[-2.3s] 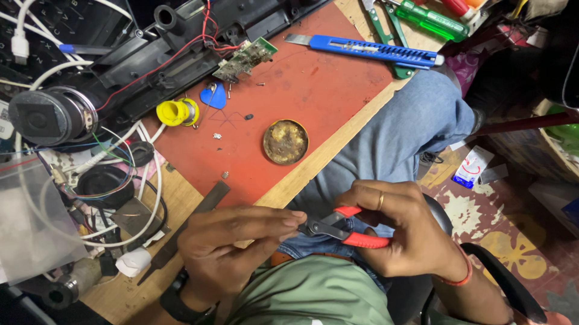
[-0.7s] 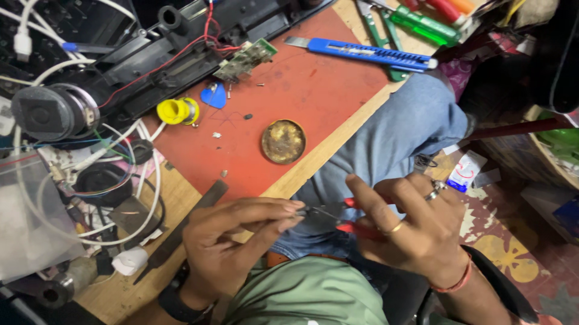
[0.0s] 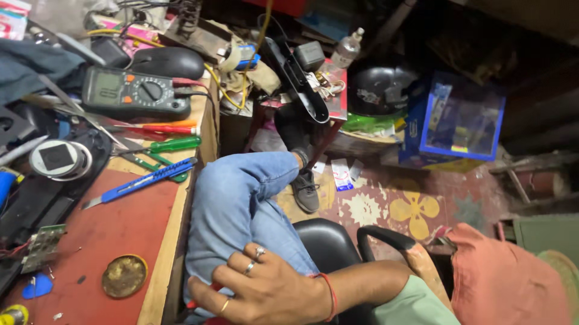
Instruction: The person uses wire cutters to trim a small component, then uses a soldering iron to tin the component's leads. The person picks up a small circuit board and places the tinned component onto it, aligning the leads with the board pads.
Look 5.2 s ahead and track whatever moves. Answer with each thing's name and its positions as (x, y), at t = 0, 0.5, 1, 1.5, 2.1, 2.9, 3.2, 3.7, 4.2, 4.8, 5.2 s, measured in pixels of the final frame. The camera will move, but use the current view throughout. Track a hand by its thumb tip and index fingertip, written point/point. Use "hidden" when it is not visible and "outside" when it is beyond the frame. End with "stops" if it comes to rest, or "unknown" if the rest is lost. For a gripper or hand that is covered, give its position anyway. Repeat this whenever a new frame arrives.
red-handled wire cutters: (201, 309) outside outside outside outside (221, 307) (220, 302) (217, 297) (212, 299) (221, 301) (217, 300)
tiny metal component: hidden hidden hidden outside outside outside (178, 323) stops
right hand: (213, 305)/(192, 282) outside/(249, 303) outside/(252, 316) (248, 321)/(211, 314) (238, 318)/(208, 304) (245, 277)/(211, 273) (244, 279)/(210, 269) (239, 271)/(205, 265) (237, 267)/(206, 268) (247, 274)/(208, 268) (242, 268)/(205, 268)

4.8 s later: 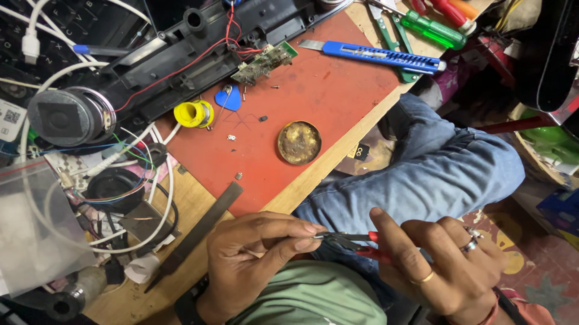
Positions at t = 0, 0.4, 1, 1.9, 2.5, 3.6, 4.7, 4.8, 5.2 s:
red-handled wire cutters: (362, 246) (363, 244) (361, 246) (352, 252) (358, 253) (378, 208) outside outside (497, 303)
left hand: (304, 240)/(307, 230) (307, 241)/(310, 229) (305, 239)/(307, 230) (296, 239)/(296, 227) (300, 243)/(302, 231) unknown
right hand: (396, 238)/(377, 209) (400, 231)/(378, 209) (392, 238)/(379, 215) (378, 245)/(370, 222) (389, 246)/(378, 224) (385, 228)/(387, 216) outside outside outside

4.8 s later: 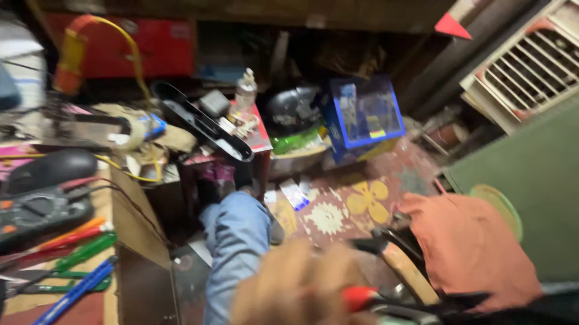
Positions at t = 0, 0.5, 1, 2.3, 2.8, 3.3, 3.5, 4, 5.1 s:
red-handled wire cutters: (362, 300) (302, 285) (241, 304) outside outside outside outside outside outside
left hand: (272, 284)/(260, 289) (237, 316)/outside outside unknown
right hand: (412, 225)/(417, 218) (422, 248)/(425, 242) outside/(216, 320) outside outside outside outside outside outside

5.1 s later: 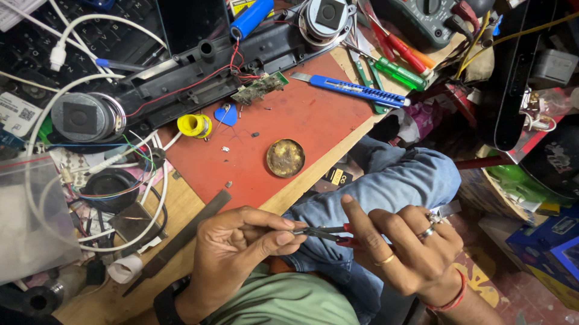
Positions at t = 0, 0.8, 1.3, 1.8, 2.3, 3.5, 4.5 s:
right hand: (370, 212)/(349, 194) (372, 210)/(351, 195) (377, 216)/(353, 197) (381, 216)/(355, 197) (375, 218)/(356, 199) (374, 227)/(357, 195) (367, 231)/(360, 204)

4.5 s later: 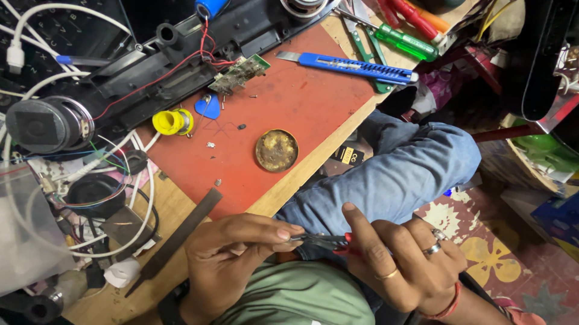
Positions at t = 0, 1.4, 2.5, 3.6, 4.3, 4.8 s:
tiny metal component: (296, 237) (291, 232) (292, 238) (293, 244) (303, 254) (304, 259)
left hand: (281, 241)/(281, 233) (280, 242)/(280, 231) (282, 250)/(278, 237) (280, 255)/(276, 245) (288, 263)/(287, 255) (290, 267)/(289, 261)
right hand: (364, 233)/(353, 207) (356, 236)/(338, 199) (357, 241)/(341, 206) (355, 247)/(339, 213) (367, 254)/(347, 216) (360, 251)/(345, 216)

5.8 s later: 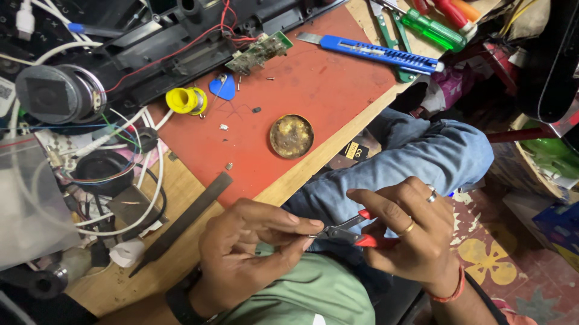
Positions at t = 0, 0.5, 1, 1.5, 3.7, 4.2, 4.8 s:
red-handled wire cutters: (359, 229) (359, 233) (358, 232) (357, 231) hidden (374, 248) (353, 244)
left hand: (303, 240)/(294, 221) (300, 242)/(305, 237) (304, 243)/(308, 229) (304, 240)/(307, 232) unknown
right hand: (370, 232)/(358, 191) (366, 237)/(356, 196) (368, 236)/(359, 195) (369, 234)/(357, 194) (357, 221)/(355, 204) (379, 257)/(386, 217) (363, 249)/(353, 211)

